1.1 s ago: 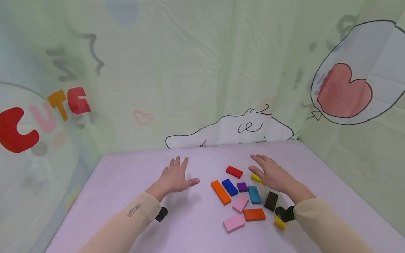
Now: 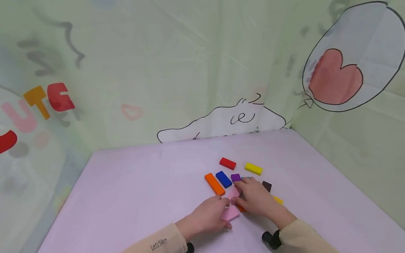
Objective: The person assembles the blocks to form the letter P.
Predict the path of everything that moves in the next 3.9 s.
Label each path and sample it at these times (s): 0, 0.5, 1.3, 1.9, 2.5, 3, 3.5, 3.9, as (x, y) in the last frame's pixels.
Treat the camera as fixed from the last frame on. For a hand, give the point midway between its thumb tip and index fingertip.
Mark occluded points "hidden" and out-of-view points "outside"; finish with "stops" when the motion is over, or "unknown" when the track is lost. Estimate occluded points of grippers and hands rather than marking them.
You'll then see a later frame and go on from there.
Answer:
larger pink block: (230, 214) (225, 211) (224, 213) (224, 215) (224, 215) (224, 216) (224, 216) (213, 224)
smaller pink block: (234, 195) (232, 196) (233, 197) (232, 198) (231, 201) (231, 202) (231, 202) (219, 208)
left hand: (239, 216) (233, 215) (232, 217) (230, 218) (230, 218) (232, 217) (231, 219) (220, 228)
right hand: (243, 193) (241, 197) (243, 198) (243, 202) (240, 201) (241, 201) (240, 202) (228, 208)

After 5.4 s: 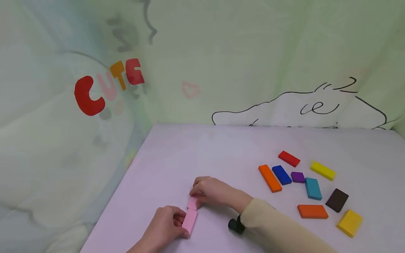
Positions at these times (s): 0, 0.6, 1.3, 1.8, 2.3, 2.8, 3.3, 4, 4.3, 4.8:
left hand: (199, 227) (197, 225) (198, 224) (198, 222) (198, 220) (198, 220) (197, 218) (200, 202) unknown
right hand: (203, 200) (202, 198) (200, 197) (201, 194) (202, 193) (202, 193) (202, 192) (228, 192) (251, 198) (281, 181)

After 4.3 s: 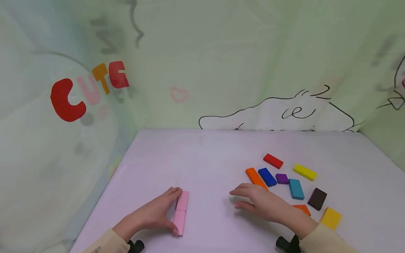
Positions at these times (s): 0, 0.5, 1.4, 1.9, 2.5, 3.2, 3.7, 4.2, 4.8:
long orange block: (256, 179) (256, 179) (255, 182) (239, 181) (207, 177) (188, 175) (185, 177) stops
right hand: (241, 200) (268, 182) (263, 182) (246, 181) (216, 177) (197, 173) (194, 176) stops

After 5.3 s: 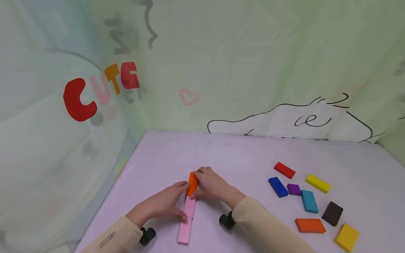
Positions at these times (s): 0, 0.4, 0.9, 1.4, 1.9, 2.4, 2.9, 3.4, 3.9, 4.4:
dark blue block: (278, 187) (278, 187) (278, 187) (278, 187) (278, 187) (278, 187) (278, 189) (277, 188) (273, 188) (256, 182)
right hand: (201, 185) (201, 186) (201, 186) (207, 185) (245, 181) (282, 184) (288, 188) (287, 188) (283, 187) (266, 183)

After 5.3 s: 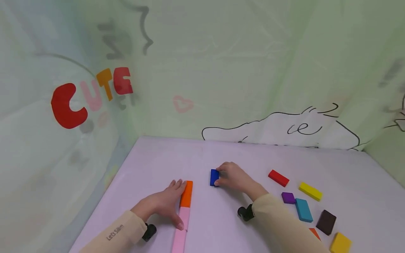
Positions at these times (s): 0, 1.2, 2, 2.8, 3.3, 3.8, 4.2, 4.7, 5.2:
dark blue block: (215, 178) (192, 172) stops
right hand: (225, 177) (203, 172) (200, 172) stops

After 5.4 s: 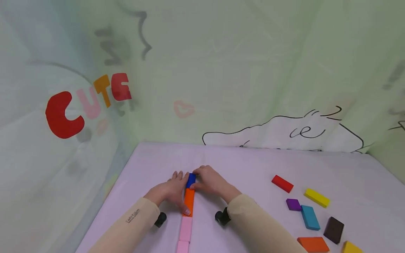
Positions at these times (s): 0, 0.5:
right hand: (201, 181) (219, 178)

